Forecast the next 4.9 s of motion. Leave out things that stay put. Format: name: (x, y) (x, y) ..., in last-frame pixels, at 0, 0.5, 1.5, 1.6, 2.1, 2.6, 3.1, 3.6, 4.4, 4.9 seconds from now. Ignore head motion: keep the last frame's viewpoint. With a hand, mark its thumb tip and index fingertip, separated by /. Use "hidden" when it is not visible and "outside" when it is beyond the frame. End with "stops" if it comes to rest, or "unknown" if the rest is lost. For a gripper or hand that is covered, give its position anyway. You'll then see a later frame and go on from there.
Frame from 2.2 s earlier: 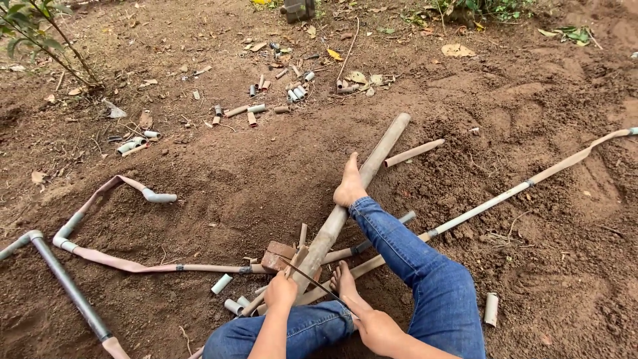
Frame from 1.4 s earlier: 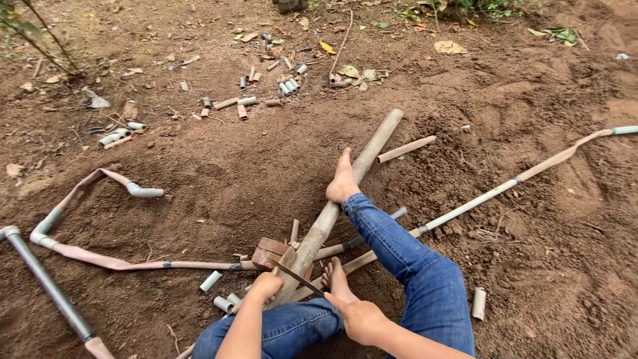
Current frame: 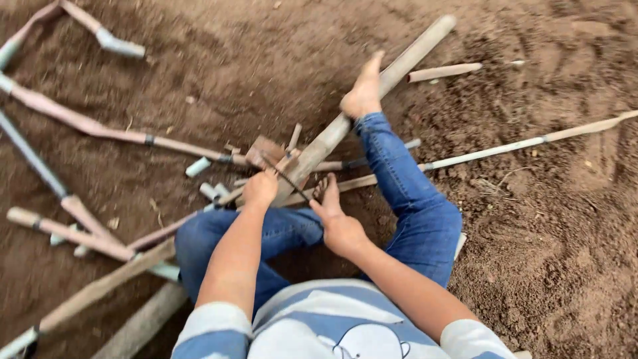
hacksaw blade: (286, 178) (282, 170) (283, 172) (283, 174) (286, 161) (289, 176) (283, 181) (257, 162) (261, 178) (267, 172)
long thin jointed tan and pale blue pipe: (110, 282) (106, 285) (111, 276) (109, 279) (118, 279) (126, 282) (100, 295) (99, 291) (92, 293) (92, 289)
left hand: (270, 172)/(268, 183) (264, 165)/(267, 178) (263, 161)/(268, 175) (264, 162)/(267, 176) (273, 165)/(275, 168) (266, 162)/(266, 176) (262, 172)/(262, 182) (227, 156)/(234, 164) (228, 158)/(237, 170) (249, 163)/(248, 171)
right hand: (367, 60)/(379, 60) (337, 128)/(341, 113) (319, 213)/(308, 195) (323, 214)/(309, 193) (322, 202)/(310, 178) (330, 223)/(317, 198) (325, 219)/(310, 195) (303, 202)/(289, 175) (301, 209)/(292, 213) (308, 207)/(299, 216)

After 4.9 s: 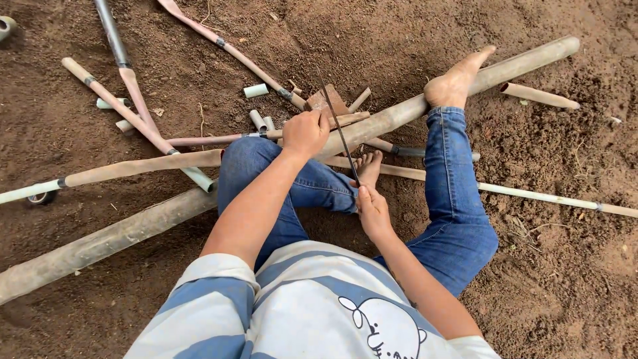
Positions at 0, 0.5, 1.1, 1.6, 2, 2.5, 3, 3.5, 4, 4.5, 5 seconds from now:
hacksaw blade: (340, 133) (339, 136) hidden hidden hidden hidden (358, 155) (351, 149) (346, 145) (347, 138) (351, 144)
long thin jointed tan and pale blue pipe: (140, 167) (141, 167) (142, 175) (173, 170) (200, 168) (281, 144) (283, 143) (281, 147) (278, 149) (280, 142) (281, 144)
left hand: (325, 116)/(317, 124) (328, 118)/(321, 128) (324, 119)/(322, 134) (325, 127)/(317, 137) (329, 129)/(321, 142) (332, 129)/(325, 133) (338, 151)/(335, 144) (330, 149)/(331, 149) stops
right hand: (364, 184)/(349, 188) (363, 186)/(349, 186) (369, 189)/(391, 154) (369, 194)/(402, 160) (366, 194)/(402, 164) (397, 190)/(403, 174) (453, 89)/(509, 46) (455, 93)/(512, 51) (456, 91)/(509, 50) (497, 73)/(492, 63) (526, 59)/(483, 70)

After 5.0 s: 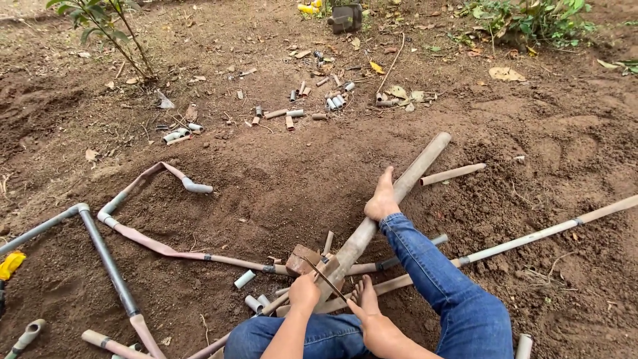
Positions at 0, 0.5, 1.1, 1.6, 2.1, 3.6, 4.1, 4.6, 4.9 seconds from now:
hacksaw blade: (324, 277) (326, 278) (322, 275) (327, 279) (331, 280) (331, 290) stops
right hand: (396, 169)/(383, 181) (381, 195)/(386, 169) (398, 168)/(383, 181) (396, 169)/(382, 180) (397, 167)/(383, 179) (401, 164)/(389, 181) (394, 159)/(384, 182) (379, 187)/(386, 169) (383, 176)/(380, 176)

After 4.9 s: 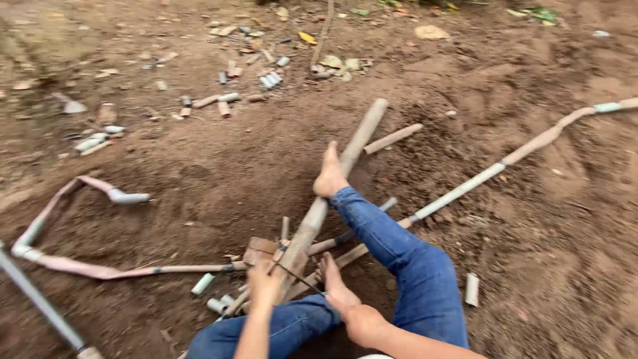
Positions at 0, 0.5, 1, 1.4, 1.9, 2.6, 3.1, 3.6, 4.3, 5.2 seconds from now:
hacksaw blade: (299, 278) (306, 280) (299, 269) (291, 263) (289, 263) (300, 271) (305, 273) (302, 274) (317, 281) (306, 273)
long thin jointed tan and pale blue pipe: (236, 304) (249, 298) (248, 296) (245, 296) stops
left hand: (277, 266)/(270, 265) (292, 280)/(289, 271) (284, 273)/(286, 268) stops
right hand: (336, 154)/(333, 155) (329, 187)/(340, 143) (335, 171)/(338, 148) (345, 143)/(334, 165) (345, 145)/(335, 161) (347, 144)/(337, 164) (345, 144)/(336, 167) (347, 147)/(339, 160) (345, 145)/(335, 159) (337, 149)/(340, 152)

